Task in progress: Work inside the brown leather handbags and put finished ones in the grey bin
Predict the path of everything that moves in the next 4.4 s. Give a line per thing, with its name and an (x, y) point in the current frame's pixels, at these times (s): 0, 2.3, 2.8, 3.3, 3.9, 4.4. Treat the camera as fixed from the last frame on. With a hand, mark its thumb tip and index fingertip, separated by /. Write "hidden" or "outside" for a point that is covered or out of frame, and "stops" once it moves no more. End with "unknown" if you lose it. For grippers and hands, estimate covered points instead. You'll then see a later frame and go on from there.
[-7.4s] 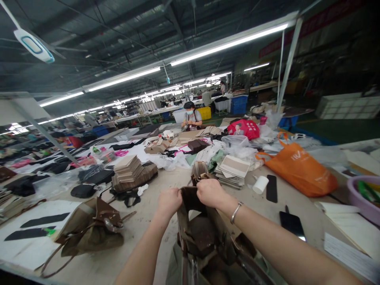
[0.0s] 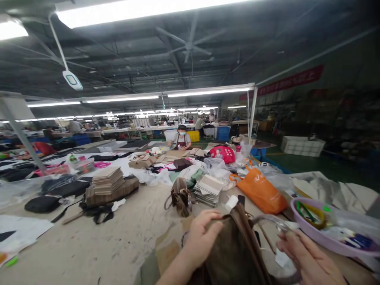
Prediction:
brown leather handbag: (233, 249) (191, 238) (192, 240) (195, 239) (195, 239) (192, 238)
left hand: (220, 223)/(223, 220) (168, 237)/(170, 238) (173, 238)/(175, 243) (174, 252)/(175, 257) (168, 256)/(165, 236) (168, 251)/(173, 246)
right hand: (287, 235)/(282, 229) outside (204, 256)/(202, 258) (196, 255)/(195, 256) (194, 218)/(185, 211) (203, 197)/(200, 195)

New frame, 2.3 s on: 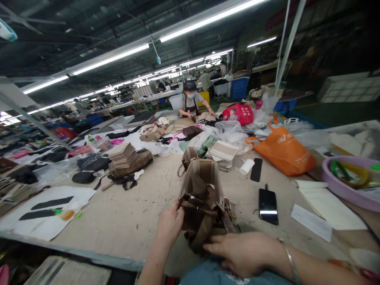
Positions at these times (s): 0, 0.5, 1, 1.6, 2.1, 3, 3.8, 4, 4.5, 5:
left hand: (180, 206)/(183, 206) (185, 208)/(188, 210) (187, 219)/(189, 222) (182, 223)/(178, 206) (181, 218)/(186, 213) (179, 217)/(182, 211) (178, 214)/(181, 212) (178, 215)/(182, 212) (181, 211)/(178, 202) (179, 202)/(178, 212)
right hand: (226, 270)/(207, 247) (218, 222)/(216, 222) (209, 220)/(208, 219) (205, 191)/(195, 184) (214, 169)/(211, 167) (187, 198)/(192, 197) (183, 193)/(188, 190) (184, 193)/(182, 185) (183, 193)/(186, 190) (190, 185)/(185, 176)

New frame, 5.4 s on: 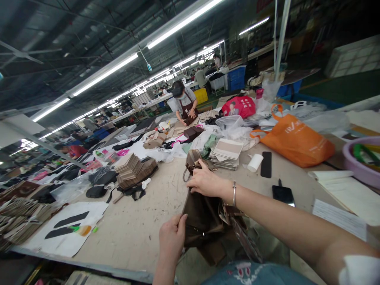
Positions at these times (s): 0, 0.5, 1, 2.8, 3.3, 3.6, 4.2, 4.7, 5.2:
brown leather handbag: (207, 223) (207, 223) (204, 219) (205, 204) (204, 207) (204, 211) (205, 214) (210, 217) (208, 219)
left hand: (184, 215)/(185, 228) (186, 217)/(185, 219) (190, 192)/(191, 201) (190, 186)/(193, 191) (193, 183)/(193, 187) (193, 182)/(192, 188) (194, 184)/(190, 191) (181, 191)/(181, 203) (185, 213)/(182, 227)
right hand: (192, 191)/(191, 188) (190, 190)/(193, 188) (194, 189)/(191, 185) (195, 180)/(192, 178) (225, 218)/(218, 190) (228, 222)/(222, 191) (229, 220)/(223, 191) (229, 208)/(219, 194) (217, 187)/(207, 184)

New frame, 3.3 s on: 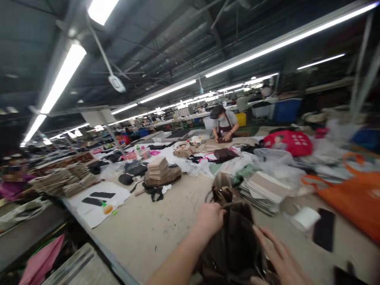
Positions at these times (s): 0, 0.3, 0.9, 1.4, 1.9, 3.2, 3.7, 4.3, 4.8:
brown leather handbag: (235, 245) (234, 251) (234, 256) (242, 263) (238, 264) hidden (248, 278) (241, 278) (243, 277)
left hand: (226, 212)/(223, 215) (225, 209)/(221, 215) (226, 212)/(219, 218) (212, 214)/(209, 227) (214, 241)/(206, 256) unknown
right hand: (262, 276)/(260, 234) (267, 284)/(264, 238) (268, 283)/(265, 239) (272, 266)/(258, 240) (255, 229)/(242, 220) unknown

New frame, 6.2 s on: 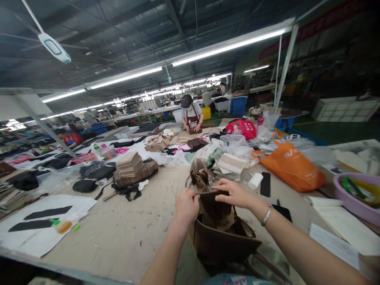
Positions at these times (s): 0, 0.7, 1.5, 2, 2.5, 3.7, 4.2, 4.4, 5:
brown leather handbag: (222, 230) (222, 231) (212, 228) (216, 227) (214, 228) (216, 225) (211, 217) (213, 226) (214, 228)
left hand: (197, 196)/(196, 201) (200, 211)/(194, 200) (180, 202)/(191, 192) (196, 193)/(197, 197) (193, 192)/(192, 197) (194, 211)/(185, 187) (181, 199)/(186, 182) (190, 203)/(194, 190) (194, 194)/(192, 197)
right hand: (215, 198)/(211, 190) (204, 193)/(210, 195) (211, 191)/(216, 195) (212, 192)/(217, 197) (209, 195)/(215, 196) (200, 189)/(204, 192) (203, 192)/(207, 195) (205, 193)/(209, 196) (205, 192)/(210, 195)

